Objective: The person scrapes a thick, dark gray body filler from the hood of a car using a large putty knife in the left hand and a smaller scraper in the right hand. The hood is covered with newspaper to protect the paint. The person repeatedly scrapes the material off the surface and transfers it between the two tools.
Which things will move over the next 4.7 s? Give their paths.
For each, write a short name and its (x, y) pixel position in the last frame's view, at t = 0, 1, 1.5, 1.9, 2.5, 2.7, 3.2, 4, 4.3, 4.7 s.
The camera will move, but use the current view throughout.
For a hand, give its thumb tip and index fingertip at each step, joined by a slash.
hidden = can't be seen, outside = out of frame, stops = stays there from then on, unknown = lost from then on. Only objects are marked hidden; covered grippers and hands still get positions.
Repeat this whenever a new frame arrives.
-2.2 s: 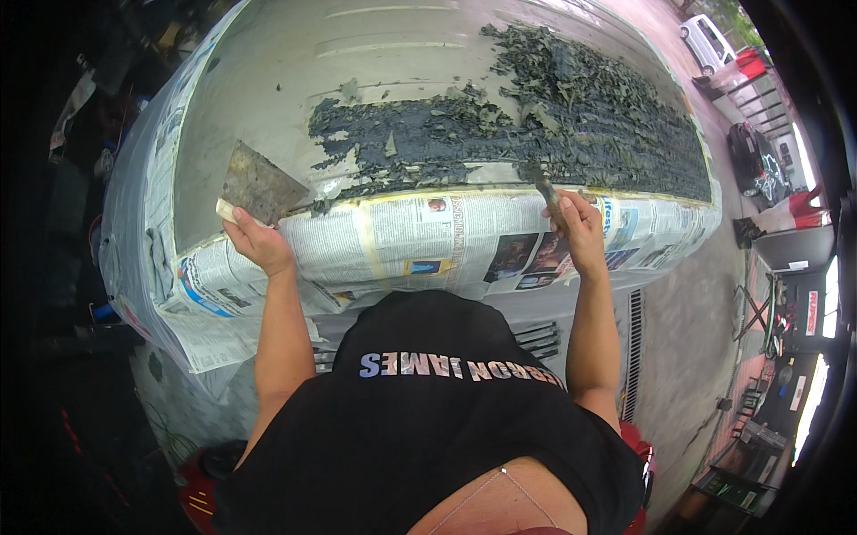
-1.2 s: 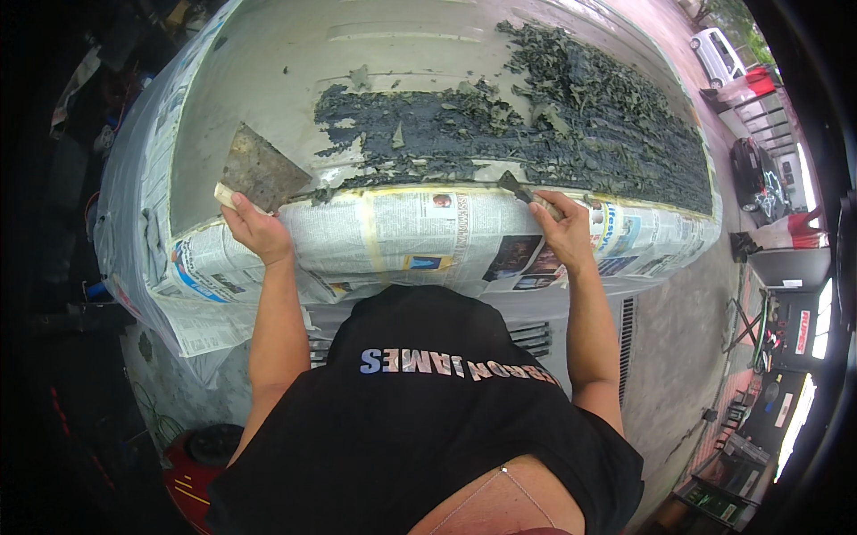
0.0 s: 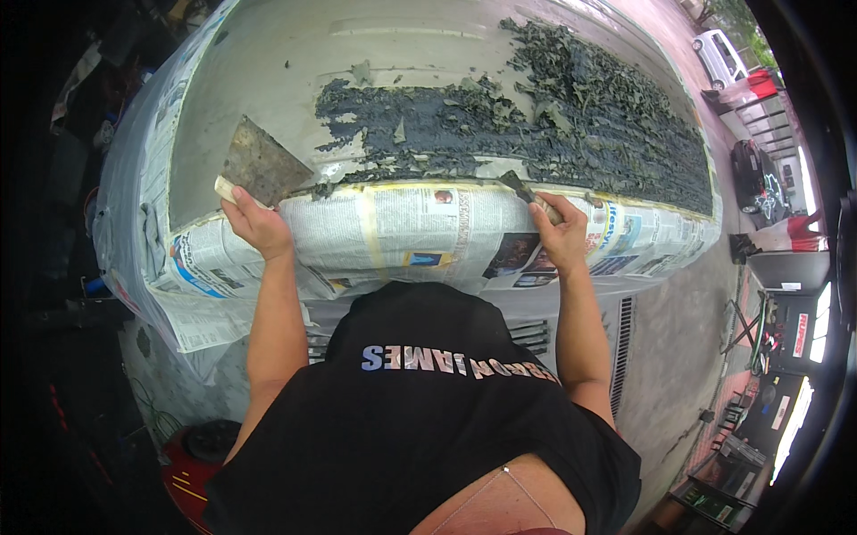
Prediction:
small narrow scraper: (528, 194) (516, 190) (494, 182) (600, 160) (492, 186) (462, 151) (524, 187) (500, 181) (524, 179) (498, 172)
right hand: (532, 206)/(538, 196) (523, 203)/(528, 192) (500, 193)/(503, 184) (602, 177)/(595, 172) (499, 187)/(497, 194) (480, 151)/(477, 161) (537, 193)/(536, 190) (507, 191)/(511, 183) (523, 188)/(528, 178) (503, 182)/(508, 171)

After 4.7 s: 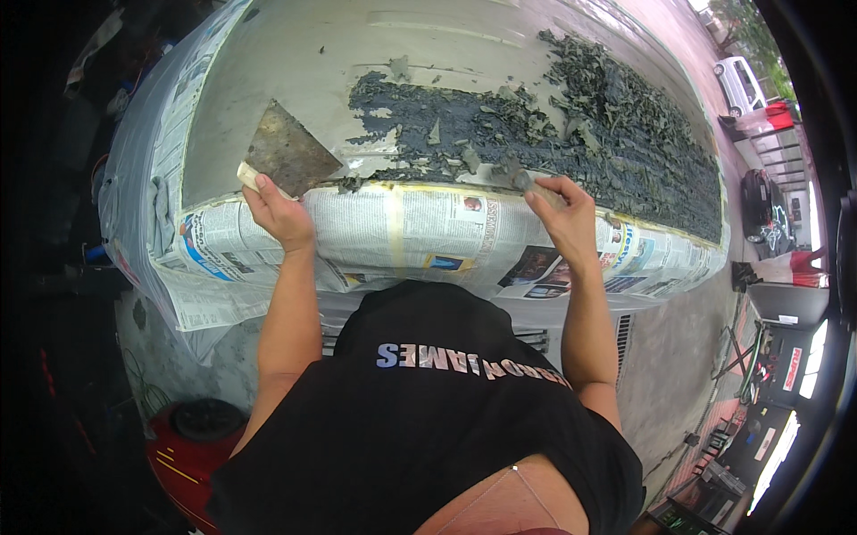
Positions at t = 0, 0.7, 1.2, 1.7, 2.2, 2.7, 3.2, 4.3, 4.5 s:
small narrow scraper: (528, 185) (525, 160) (481, 179) (426, 170) (451, 119) (564, 146) (488, 187) (465, 183) (484, 192)
left hand: (258, 179)/(262, 162) (258, 179)/(267, 167) (259, 183)/(264, 166) (258, 179)/(270, 171) stops
right hand: (532, 196)/(536, 185) (531, 168)/(534, 166) (485, 185)/(491, 174) (439, 180)/(448, 169) (458, 128)/(466, 125) (567, 165)/(574, 153) (499, 204)/(498, 182) (479, 197)/(480, 178) (493, 203)/(493, 187)

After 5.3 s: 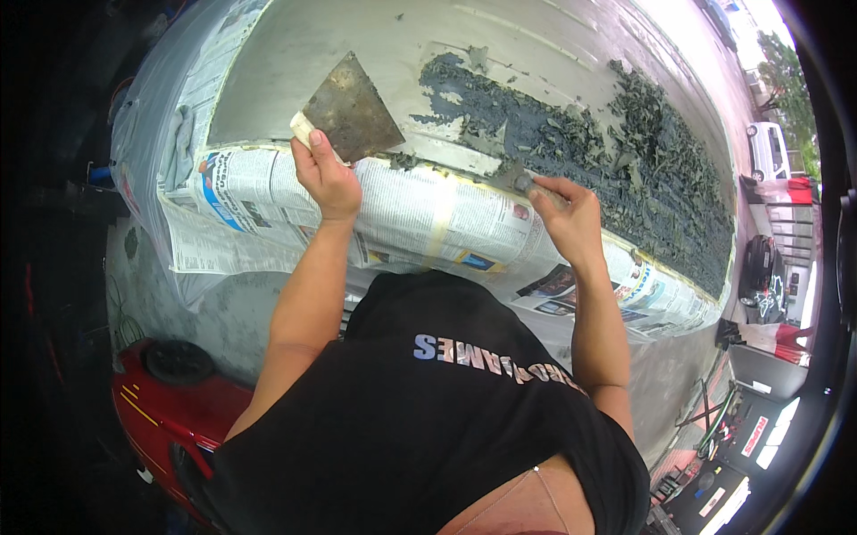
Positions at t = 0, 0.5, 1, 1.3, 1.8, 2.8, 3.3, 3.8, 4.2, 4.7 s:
wide putty knife with white grip: (348, 111) (349, 110) (347, 112) (346, 112) (347, 113) (345, 113) (305, 105) (242, 123) (240, 133) (239, 141)
small narrow scraper: (528, 185) (515, 182) (521, 198) (504, 186) (489, 185) (624, 130) (660, 238) (678, 255) (617, 142) (333, 142)
left hand: (309, 134)/(323, 129) (310, 132)/(325, 134) (309, 132)/(325, 135) (308, 133)/(325, 134) (309, 133)/(324, 130) (309, 135)/(326, 137) (292, 110)/(290, 127) (222, 135)/(216, 129) (234, 146)/(207, 148) (240, 159)/(206, 161)
right hand: (537, 194)/(539, 180) (521, 192)/(521, 178) (530, 216)/(534, 196) (514, 210)/(518, 188) (499, 208)/(503, 186) (622, 156)/(632, 143) (657, 245)/(663, 243) (673, 260)/(679, 260) (610, 171)/(619, 150) (357, 147)/(340, 131)

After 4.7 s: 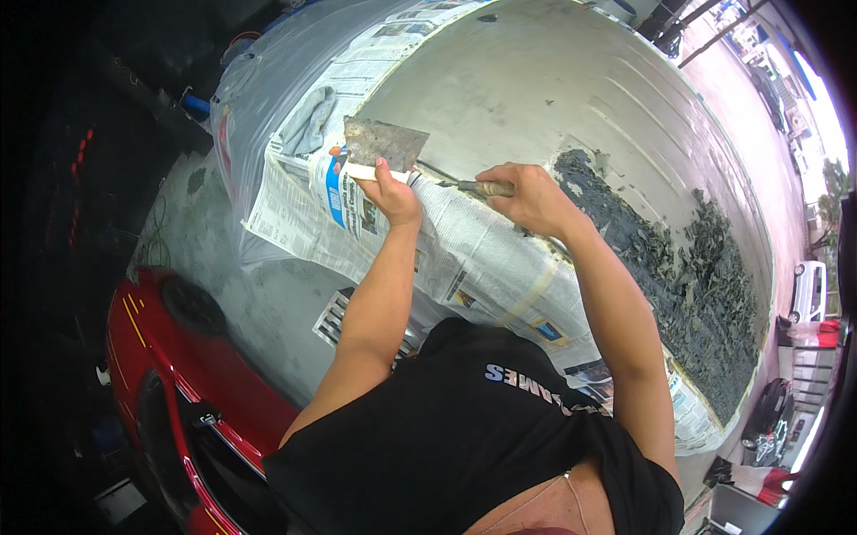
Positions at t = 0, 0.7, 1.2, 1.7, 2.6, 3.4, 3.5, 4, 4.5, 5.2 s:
small narrow scraper: (477, 187) (526, 222) (640, 234) (713, 256) (481, 183) (500, 192) (487, 191) (550, 222) (545, 241) (525, 228)
left hand: (379, 162)/(345, 147) (381, 160)/(353, 147) (369, 158)/(346, 146) (369, 157)/(345, 146) (386, 159)/(360, 144) stops
right hand: (497, 201)/(484, 180) (551, 231)/(527, 218) (665, 263)/(647, 241) (707, 262)/(714, 251) (500, 199)/(487, 177) (532, 205)/(511, 188) (520, 201)/(496, 188) (577, 247)/(560, 222) (553, 274)/(550, 245) (530, 268)/(533, 235)

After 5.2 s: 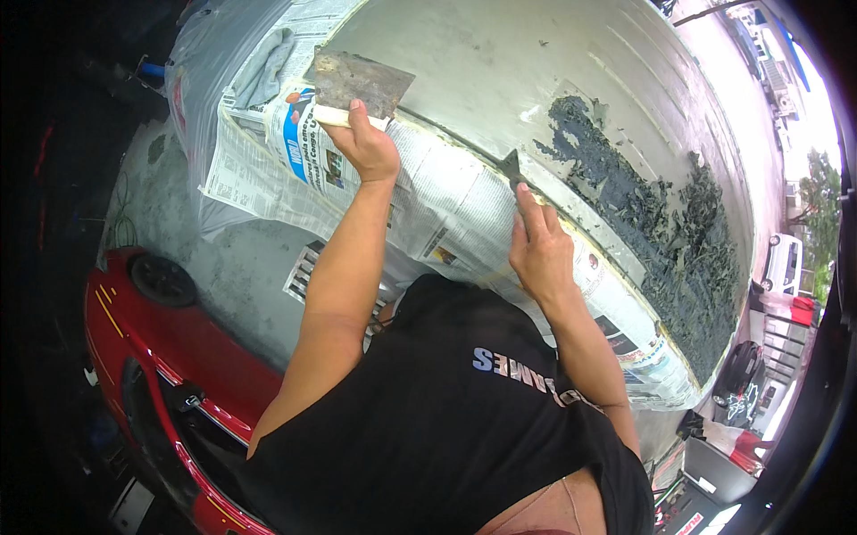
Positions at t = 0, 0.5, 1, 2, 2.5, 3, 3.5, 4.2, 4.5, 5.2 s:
small narrow scraper: (517, 182) (490, 161) (595, 203) (540, 199) (527, 190) (513, 176) (594, 204) (543, 205) (534, 196) (691, 254)
left hand: (356, 103)/(327, 87) (359, 102)/(335, 86) (359, 102)/(333, 88) (359, 101)/(324, 85) (360, 103)/(324, 85) (361, 102)/(332, 87) (360, 103)/(334, 88) (362, 102)/(332, 86) (361, 101)/(333, 86) (366, 94)/(344, 85)
right hand: (521, 225)/(526, 189) (498, 202)/(496, 165) (591, 226)/(599, 202) (547, 237)/(551, 208) (534, 227)/(538, 199) (518, 213)/(522, 184) (592, 226)/(601, 206) (543, 235)/(551, 211) (537, 230)/(546, 205) (678, 271)/(692, 262)

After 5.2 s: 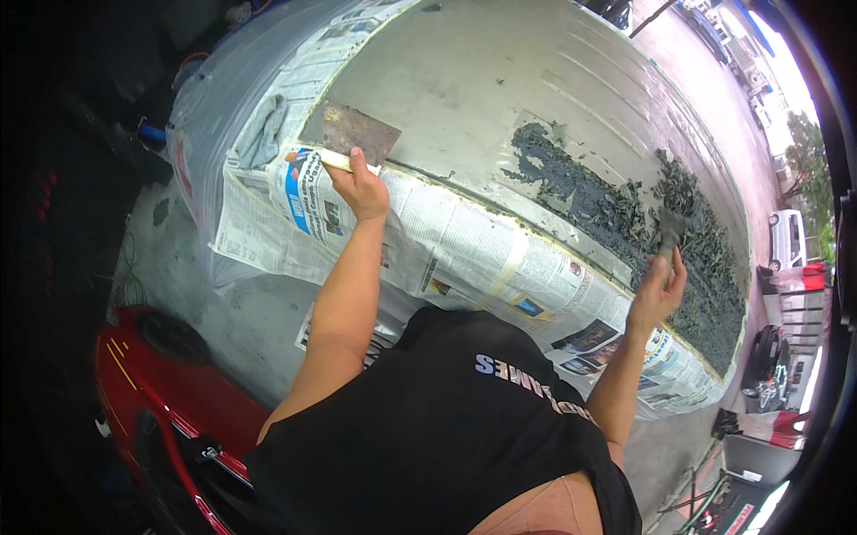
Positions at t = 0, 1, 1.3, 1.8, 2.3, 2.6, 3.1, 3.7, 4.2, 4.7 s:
wide putty knife with white grip: (352, 135) (398, 151) (437, 149) (526, 131) (455, 129) (474, 124) (486, 110) (499, 114) (563, 148) (591, 139)
small narrow scraper: (668, 241) (655, 312) (649, 313) (643, 310) stops
left hand: (353, 149)/(333, 143) (388, 143)/(384, 135) (428, 140)/(428, 133) (516, 116)/(515, 111) (462, 120)/(449, 107) (482, 116)/(475, 99) (494, 105)/(493, 89) (509, 107)/(504, 95) (576, 151)/(578, 139) (598, 139)/(598, 126)
right hand: (658, 259)/(672, 248) (647, 320)/(659, 314) (641, 319)/(652, 314) (633, 315)/(647, 313) stops

